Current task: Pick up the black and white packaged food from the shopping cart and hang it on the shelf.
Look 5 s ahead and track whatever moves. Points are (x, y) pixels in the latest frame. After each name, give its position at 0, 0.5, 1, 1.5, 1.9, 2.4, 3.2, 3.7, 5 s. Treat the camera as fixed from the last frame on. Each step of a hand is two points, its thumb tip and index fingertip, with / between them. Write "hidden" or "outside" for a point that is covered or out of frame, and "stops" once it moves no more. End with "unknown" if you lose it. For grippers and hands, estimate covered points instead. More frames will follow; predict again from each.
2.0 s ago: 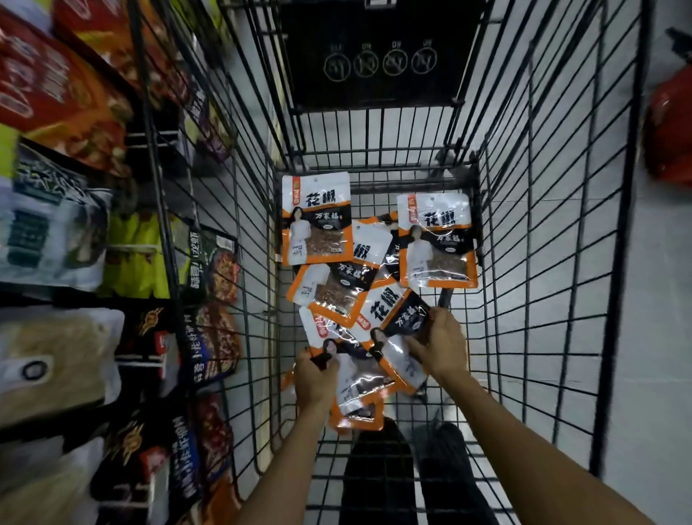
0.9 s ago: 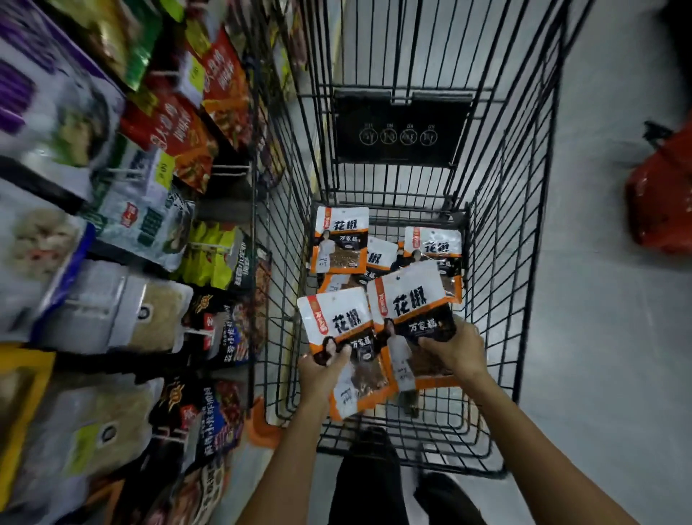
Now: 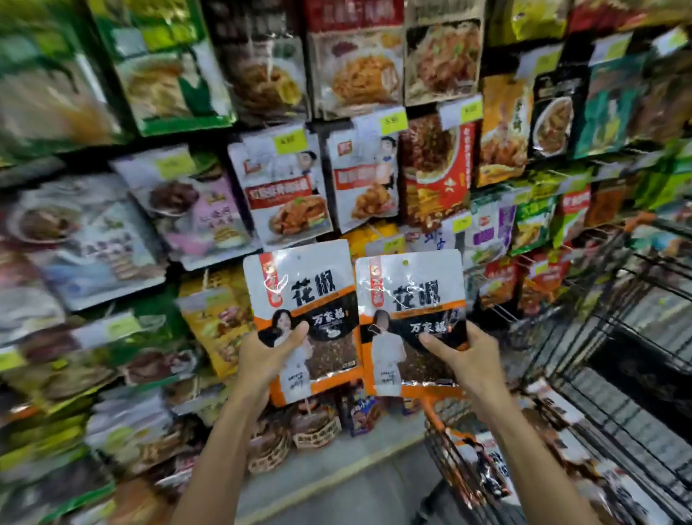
black and white peppercorn packet: (413, 323) outside outside outside outside outside outside hidden hidden
black and white peppercorn packet: (306, 320) outside outside outside outside outside outside outside outside
left hand: (307, 325)/(269, 351) outside outside outside outside outside outside outside outside
right hand: (420, 336)/(430, 328) (23, 414)/(51, 392) outside outside outside outside outside outside outside

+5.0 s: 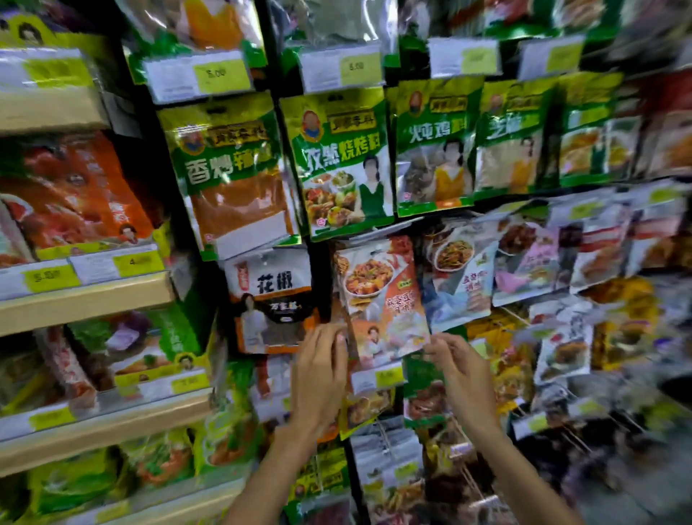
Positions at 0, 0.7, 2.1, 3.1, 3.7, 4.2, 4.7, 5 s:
black and white peppercorn packet: hidden outside outside outside outside outside outside (653, 327)
black and white peppercorn packet: hidden hidden outside outside outside outside outside (650, 329)
left hand: (339, 333)/(346, 328) outside outside outside outside outside outside (618, 340)/(611, 336)
right hand: (436, 339)/(424, 340) outside outside outside outside outside outside outside

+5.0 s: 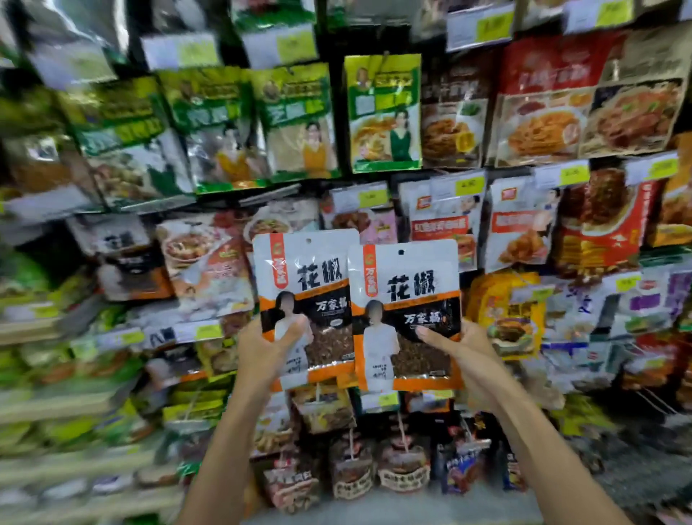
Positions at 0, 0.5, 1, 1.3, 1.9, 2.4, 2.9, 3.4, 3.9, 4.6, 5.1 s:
black and white peppercorn packet: (407, 316) (109, 344) (85, 286) (111, 274) (128, 262) hidden hidden hidden hidden hidden hidden
black and white peppercorn packet: (309, 307) outside outside outside outside (54, 280) (90, 275) (103, 267) (125, 259) (127, 268) hidden
left hand: (305, 316)/(295, 312) outside outside outside outside (39, 281)/(43, 283) outside outside outside (243, 393)/(248, 405) outside
right hand: (416, 331)/(417, 328) (101, 355)/(134, 339) (85, 285)/(103, 276) (109, 267)/(144, 258) (129, 264)/(158, 269) (89, 269)/(96, 273) (115, 261)/(114, 268) (125, 254)/(124, 261) (142, 253)/(165, 253) (303, 455)/(293, 462) outside

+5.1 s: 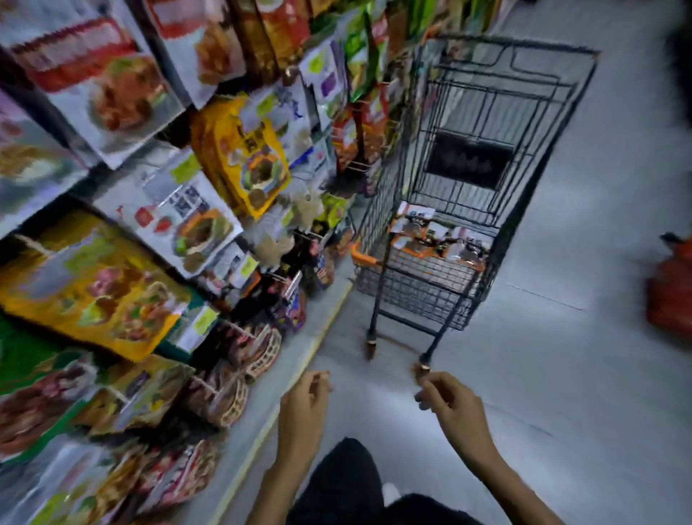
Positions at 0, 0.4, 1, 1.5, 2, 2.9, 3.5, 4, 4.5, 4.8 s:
black and white peppercorn packet: (412, 221) (412, 221) (412, 221) (410, 220) (416, 236) (419, 204) (363, 139) (55, 287) hidden hidden
black and white peppercorn packet: (469, 247) (469, 247) (469, 247) (466, 248) (460, 248) (472, 215) (444, 133) (271, 163) hidden hidden
left hand: (321, 377)/(331, 389) (385, 250)/(390, 254) (414, 201)/(414, 206) (408, 221)/(401, 214) (413, 238)/(402, 223) (417, 206)/(413, 204) (360, 141)/(342, 153) (57, 299)/outside unknown
right hand: (423, 385)/(418, 390) (462, 277)/(456, 277) (471, 225)/(468, 225) (464, 256)/(474, 259) (457, 256)/(474, 257) (472, 215)/(475, 219) (452, 136)/(453, 142) (287, 163)/(305, 167) unknown

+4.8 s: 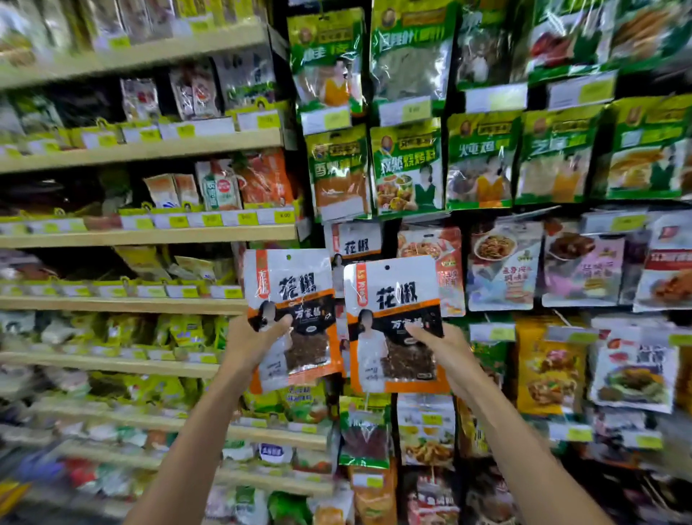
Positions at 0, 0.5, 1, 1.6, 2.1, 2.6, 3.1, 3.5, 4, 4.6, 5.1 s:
black and white peppercorn packet: (293, 318) (279, 272) (282, 263) (296, 269) (339, 278) (349, 267) (352, 262) (357, 250) stops
black and white peppercorn packet: (396, 325) (355, 273) (352, 268) (357, 258) (357, 258) hidden hidden hidden hidden hidden hidden
left hand: (291, 318)/(276, 327) (277, 273)/(260, 284) (279, 266)/(266, 271) (294, 276)/(267, 281) (301, 245)/(300, 243) (283, 231)/(283, 224) (283, 234)/(281, 224) (291, 241)/(290, 229) (472, 375)/(480, 389) outside outside
right hand: (403, 320)/(405, 320) (363, 265)/(372, 267) (360, 265)/(359, 266) (367, 272)/(373, 272) (352, 271)/(354, 275) (362, 259)/(361, 264) (365, 252)/(370, 260) (377, 270)/(388, 267) (558, 432)/(546, 434) outside outside

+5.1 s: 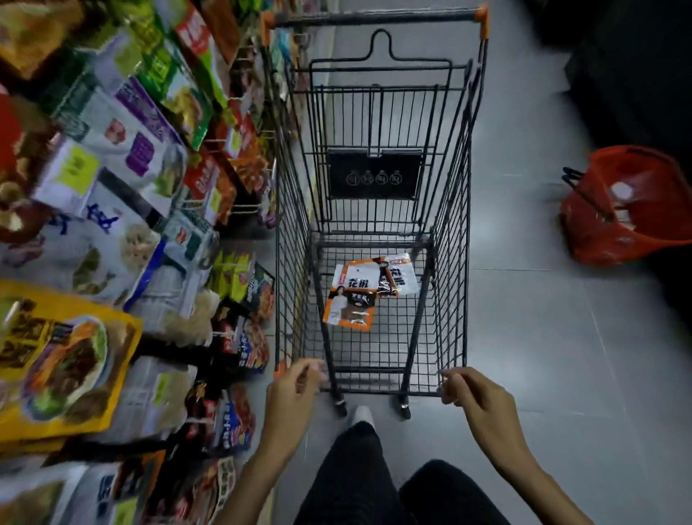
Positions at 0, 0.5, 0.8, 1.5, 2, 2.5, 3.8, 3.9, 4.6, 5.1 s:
black and white peppercorn packet: (353, 296) (353, 296) (355, 296) (349, 299) (342, 288) (326, 272) hidden hidden hidden hidden
black and white peppercorn packet: (394, 275) (394, 275) (391, 275) (404, 282) (407, 277) (412, 253) hidden hidden hidden hidden
left hand: (315, 365)/(328, 371) (332, 287)/(335, 292) (343, 291)/(332, 292) (345, 299)/(338, 296) (342, 283)/(333, 281) (323, 265)/(313, 265) unknown
right hand: (452, 376)/(440, 378) (408, 281)/(402, 289) (392, 284)/(394, 295) (403, 295)/(402, 295) (401, 279)/(401, 283) (415, 249)/(415, 253) unknown

